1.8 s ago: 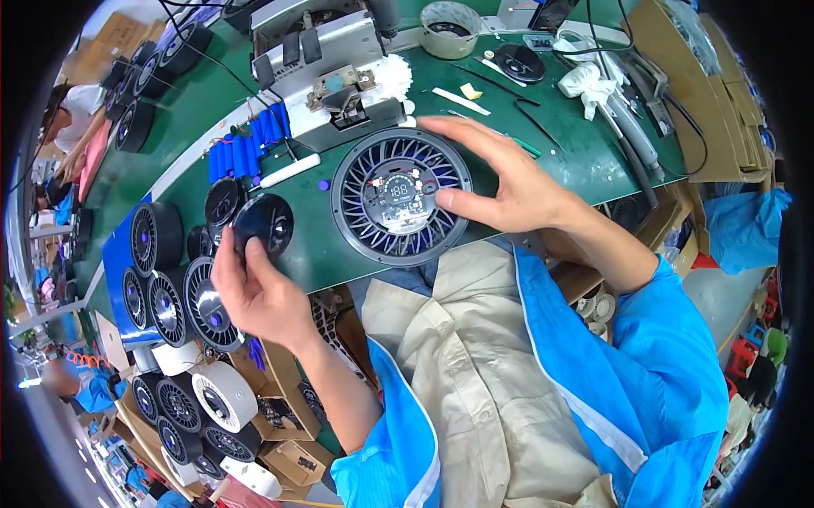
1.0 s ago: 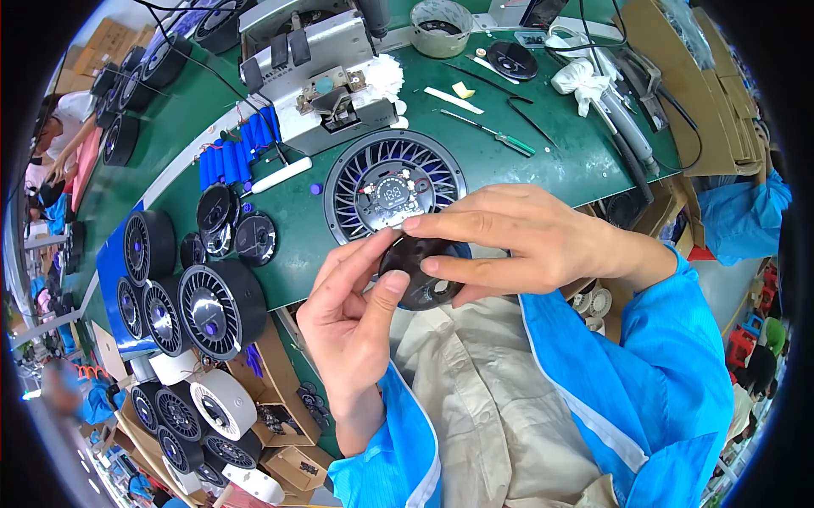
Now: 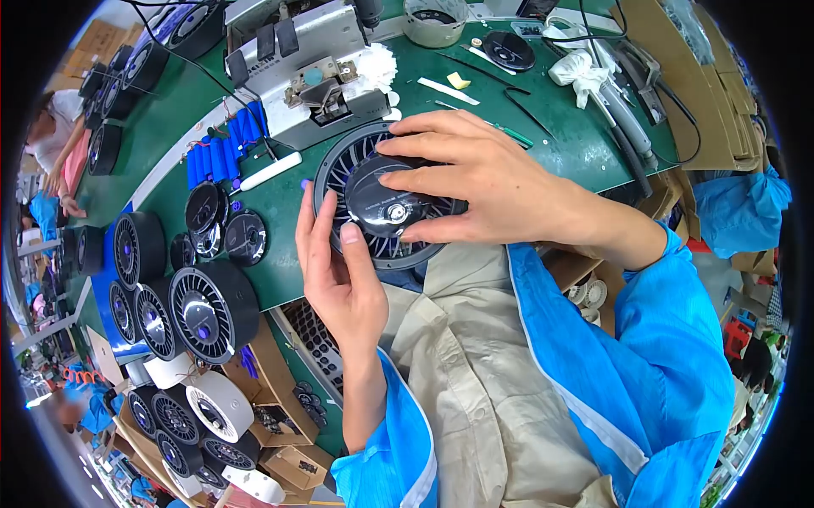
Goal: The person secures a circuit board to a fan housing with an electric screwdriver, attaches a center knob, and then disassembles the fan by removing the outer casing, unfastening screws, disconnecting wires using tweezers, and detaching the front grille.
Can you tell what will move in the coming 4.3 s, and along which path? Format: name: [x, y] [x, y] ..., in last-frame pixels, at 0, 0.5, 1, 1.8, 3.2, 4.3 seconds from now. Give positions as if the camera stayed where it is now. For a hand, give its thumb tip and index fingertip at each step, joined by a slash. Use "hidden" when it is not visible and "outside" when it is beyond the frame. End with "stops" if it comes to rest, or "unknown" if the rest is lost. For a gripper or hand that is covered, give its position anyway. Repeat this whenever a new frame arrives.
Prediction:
small purple knob: [307, 184] [307, 184] [307, 184] [307, 184] [307, 182] [464, 222]
left hand: [350, 225]/[331, 191] [353, 225]/[335, 192] [367, 226]/[342, 193] [373, 224]/[349, 178] [295, 192]/[287, 181] [309, 193]/[302, 181]
right hand: [419, 230]/[393, 181] [424, 225]/[389, 179] [425, 221]/[388, 158] [425, 202]/[383, 155] [469, 173]/[454, 133] [465, 238]/[444, 205]

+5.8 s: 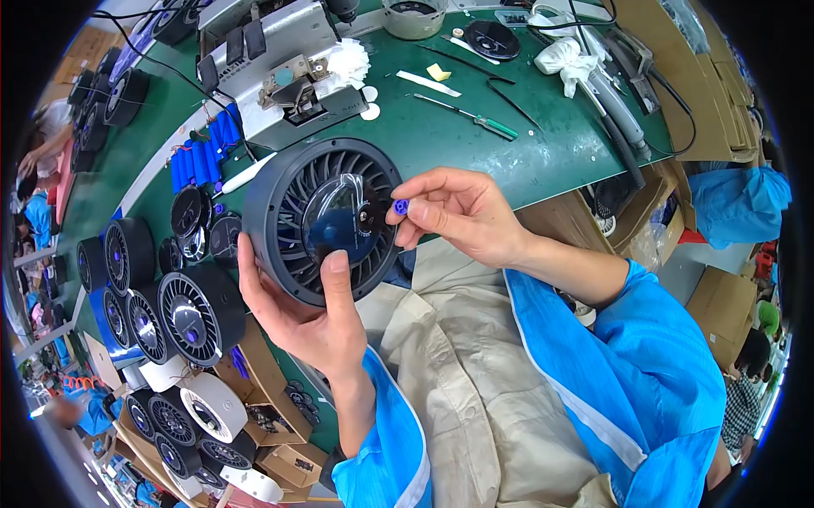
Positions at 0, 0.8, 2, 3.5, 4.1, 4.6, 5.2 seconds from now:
black round fan: [326, 221] [324, 228] [329, 231] [325, 241] [319, 241] stops
glossy black round cover: [342, 221] [343, 227] [358, 230] [345, 243] [337, 241] [331, 246] [327, 242]
small purple knob: [401, 207] [389, 221] [385, 222] [366, 227] [362, 229] stops
left hand: [337, 250]/[240, 237] [344, 255]/[242, 246] [365, 259]/[251, 252] [358, 269]/[248, 263] [351, 266]/[247, 254] [349, 266]/[245, 257] [344, 263]/[245, 255]
right hand: [418, 212]/[390, 192] [400, 229]/[384, 208] [393, 232]/[391, 215] [378, 236]/[380, 212] [378, 231]/[374, 209] [369, 228]/[371, 212] [378, 210]/[371, 209]

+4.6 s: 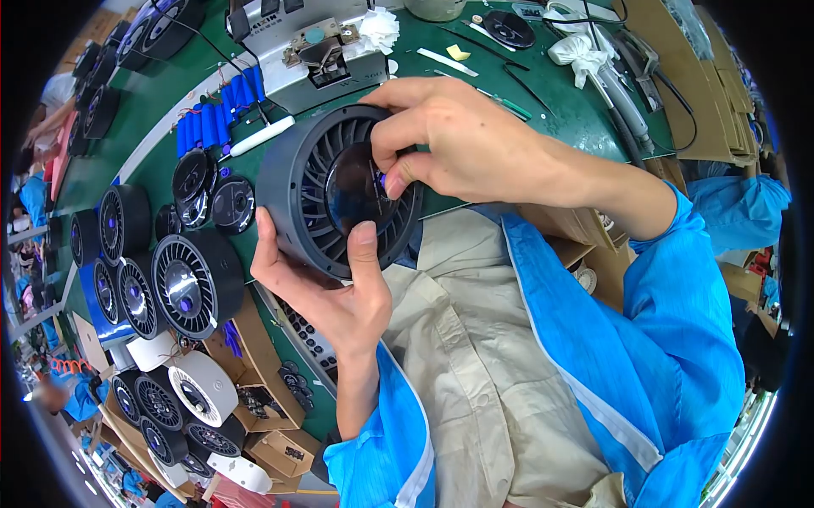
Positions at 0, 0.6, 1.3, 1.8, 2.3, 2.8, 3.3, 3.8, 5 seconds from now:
black round fan: [340, 190] [341, 187] [332, 182] [329, 185] [78, 174] [176, 47] [144, 56] stops
glossy black round cover: [360, 189] [357, 184] [343, 183] [329, 190] hidden [153, 26] [129, 55] stops
small purple knob: [383, 180] [383, 178] [370, 172] [357, 192] [62, 168] [169, 25] [135, 40] stops
black round fan: [197, 283] [197, 283] [197, 283] [197, 283] [197, 283] [197, 283] [197, 283] [186, 287] [363, 221]
black round cover with purple knob: [183, 288] [183, 288] [183, 288] [183, 288] [183, 288] [183, 289] [182, 289] [181, 290] [365, 228]
left hand: [371, 219]/[258, 208] [366, 216]/[258, 205] [331, 216]/[246, 199] [275, 240]/[251, 203] [70, 209]/[95, 205] [159, 57]/[171, 69] [140, 80]/[142, 76] [213, 286]/[156, 296] [292, 268]/[244, 220]
right hand: [392, 185]/[396, 168] [402, 168]/[396, 165] [384, 157]/[371, 115] [391, 165]/[365, 106] [429, 147]/[411, 112] [449, 138]/[440, 134] [442, 142]/[437, 141] [437, 155]/[432, 151] [398, 188]/[361, 136]

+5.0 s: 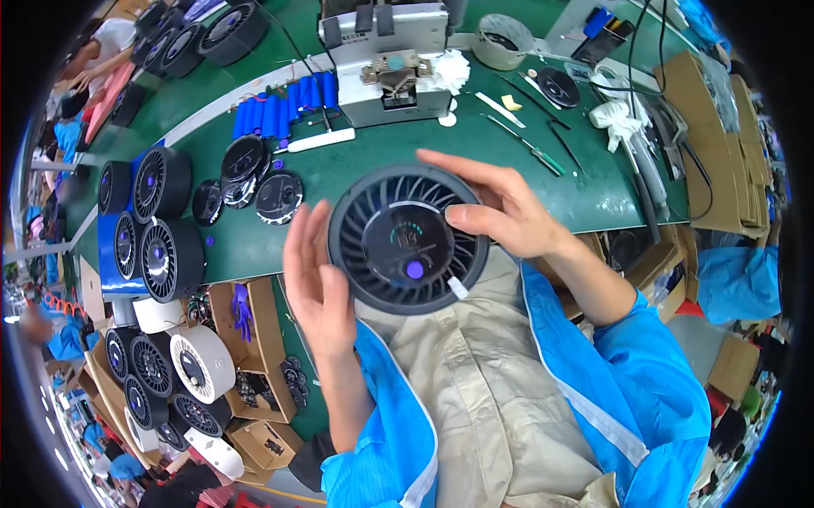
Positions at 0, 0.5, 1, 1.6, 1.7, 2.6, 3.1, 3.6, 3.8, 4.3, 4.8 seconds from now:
black round fan: [408, 239] [401, 240] [392, 231] [310, 264] [201, 375] [155, 421] [363, 241] [393, 253] [390, 255] [392, 259] [407, 264]
black round cover with purple knob: [407, 245] [403, 247] [394, 237] hidden hidden hidden [359, 250] [390, 256] [387, 257] [393, 261] [409, 265]
small white sticker: [458, 288] [468, 232] [454, 205] hidden hidden hidden [342, 179] [383, 183] [382, 181] [387, 188] [416, 198]
left hand: [341, 265]/[297, 212] [381, 246]/[337, 200] [373, 249]/[328, 210] [290, 317]/[280, 245] [189, 404]/[187, 293] [168, 472]/[119, 394] [317, 259]/[316, 214] [315, 236]/[352, 197] [345, 231]/[375, 203] [340, 233]/[364, 207] [302, 256]/[348, 219]
right hand: [446, 216]/[420, 163] [467, 168]/[446, 156] [452, 239]/[442, 186] [478, 205]/[454, 148] [481, 196]/[461, 148] [473, 204]/[462, 181] [461, 218]/[442, 182] [445, 238]/[426, 186] [453, 228]/[437, 182] [423, 175]/[405, 158] [430, 199]/[427, 184]

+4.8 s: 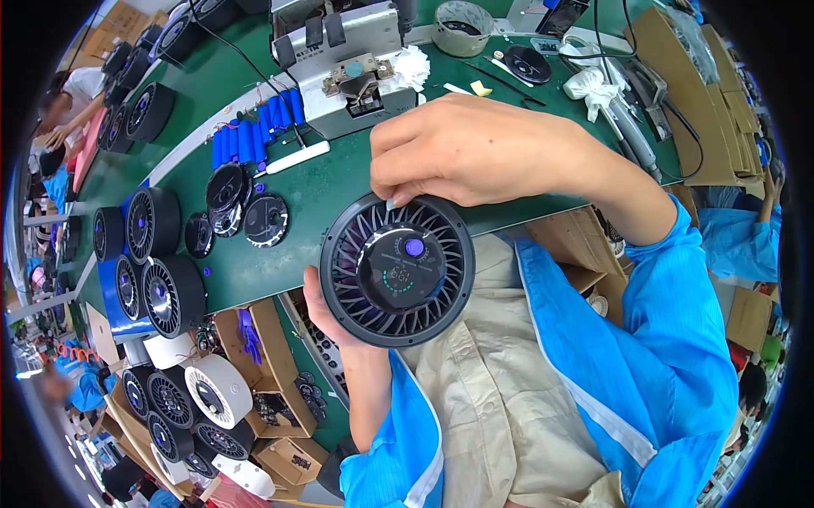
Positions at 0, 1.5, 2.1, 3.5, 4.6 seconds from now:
black round fan: [397, 268] [411, 262] [392, 201] [392, 209] [392, 209]
black round cover with purple knob: [401, 268] [417, 263] [392, 200] stops
green-handled screwdriver: [513, 130] [513, 130] [513, 130] [482, 119] [445, 145]
left hand: [293, 275]/[331, 232] [309, 240]/[362, 209] [402, 220]/[321, 190] [416, 217]/[370, 161] [424, 212]/[376, 164]
right hand: [405, 202]/[399, 188] [417, 186]/[397, 166] [440, 205]/[436, 154] [485, 138]/[491, 138] [449, 169]/[476, 178]

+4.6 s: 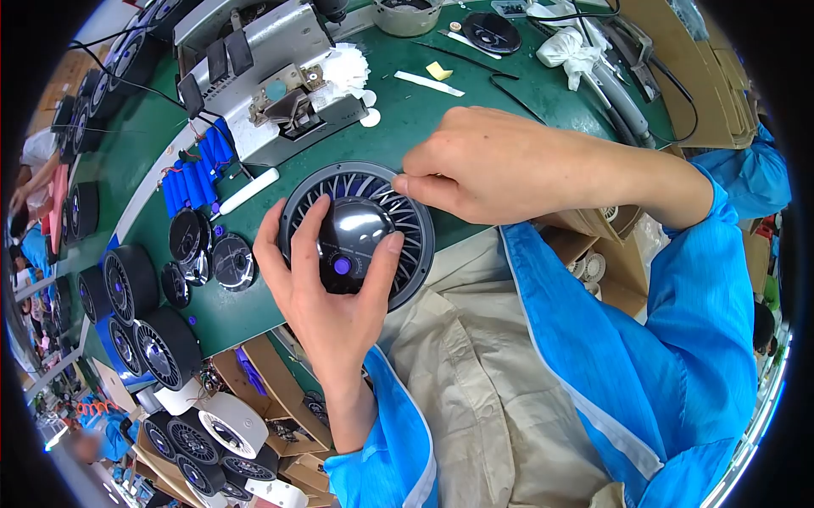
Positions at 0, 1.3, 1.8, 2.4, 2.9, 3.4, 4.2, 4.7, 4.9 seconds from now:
black round cover with purple knob: [355, 237] [352, 241] [346, 225] [331, 223] [318, 221] [342, 224] [333, 215] [203, 240] [210, 235]
green-handled screwdriver: [393, 189] [411, 199] [387, 219] [395, 210] [388, 212] [389, 229] [393, 235] [436, 125] [429, 106]
left hand: [391, 240]/[324, 201] [354, 225]/[320, 202] [366, 210]/[337, 203] [345, 218]/[316, 225] [349, 223]/[322, 217] [358, 214]/[329, 209] [345, 205]/[323, 205] [206, 221]/[200, 229] [216, 215]/[208, 220]
right hand: [410, 191]/[444, 191] [426, 200]/[464, 189] [408, 218]/[456, 209] [395, 205]/[440, 205] [401, 204]/[439, 190] [402, 228]/[441, 218] [406, 238]/[453, 229] [449, 135]/[441, 125] [448, 114]/[433, 99]

